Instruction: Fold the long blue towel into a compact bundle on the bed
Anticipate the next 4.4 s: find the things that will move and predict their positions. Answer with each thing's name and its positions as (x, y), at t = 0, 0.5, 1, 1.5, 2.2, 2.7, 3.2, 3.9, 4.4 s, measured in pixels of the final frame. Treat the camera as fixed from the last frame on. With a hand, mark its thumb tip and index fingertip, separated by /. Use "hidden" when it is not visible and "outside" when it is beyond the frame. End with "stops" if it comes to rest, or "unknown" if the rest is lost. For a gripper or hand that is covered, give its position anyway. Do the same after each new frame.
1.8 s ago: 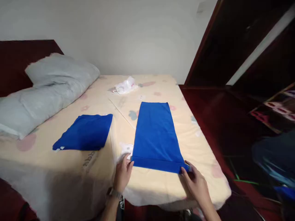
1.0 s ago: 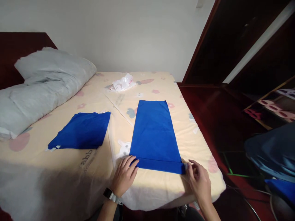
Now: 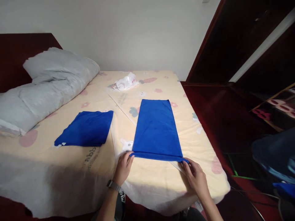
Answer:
long blue towel: (157, 130) (157, 137) (157, 139) (158, 137) (158, 141) (158, 140) (158, 136) (158, 143) (158, 138)
left hand: (132, 156)/(134, 152) (135, 159)/(134, 152) (132, 158)/(133, 156) (130, 166)/(138, 159) (133, 159)/(134, 154) (131, 167)/(140, 160) (134, 156)/(134, 150) (135, 166)/(137, 159) (133, 158)/(135, 153)
right hand: (184, 162)/(183, 159) (184, 163)/(183, 164) (184, 165)/(186, 163) (185, 172)/(181, 163) (185, 166)/(185, 161) (183, 175)/(178, 165) (185, 162)/(184, 158) (184, 176)/(180, 163) (186, 164)/(185, 159)

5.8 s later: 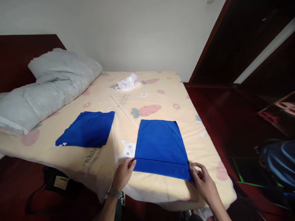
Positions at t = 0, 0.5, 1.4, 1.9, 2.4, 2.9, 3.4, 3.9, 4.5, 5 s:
long blue towel: (161, 149) (161, 149) (161, 145) (160, 149) (161, 147) (161, 159) (161, 158) (161, 154) (161, 163) (162, 164)
left hand: (135, 160)/(135, 163) (136, 159)/(133, 159) (135, 158)/(135, 161) (135, 159)/(134, 155) (136, 160)/(137, 153) (135, 159)/(135, 163) (134, 162)/(135, 156) (137, 160)/(136, 153) (137, 158)/(135, 162) (135, 158)/(132, 162)
right hand: (190, 167)/(192, 166) (192, 168)/(192, 165) (193, 167)/(190, 170) (191, 166)/(194, 163) (188, 167)/(187, 159) (192, 167)/(192, 165) (190, 170)/(191, 164) (190, 168)/(190, 162) (188, 167)/(188, 167) (190, 168)/(191, 164)

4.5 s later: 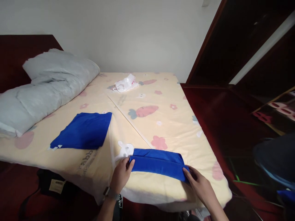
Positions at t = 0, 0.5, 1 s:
long blue towel: (158, 164) (159, 165) (159, 170)
left hand: (133, 160)/(132, 164) (132, 159)/(129, 164) (131, 175)/(138, 163)
right hand: (184, 167)/(185, 167) (186, 168)/(188, 165) (185, 184)/(182, 170)

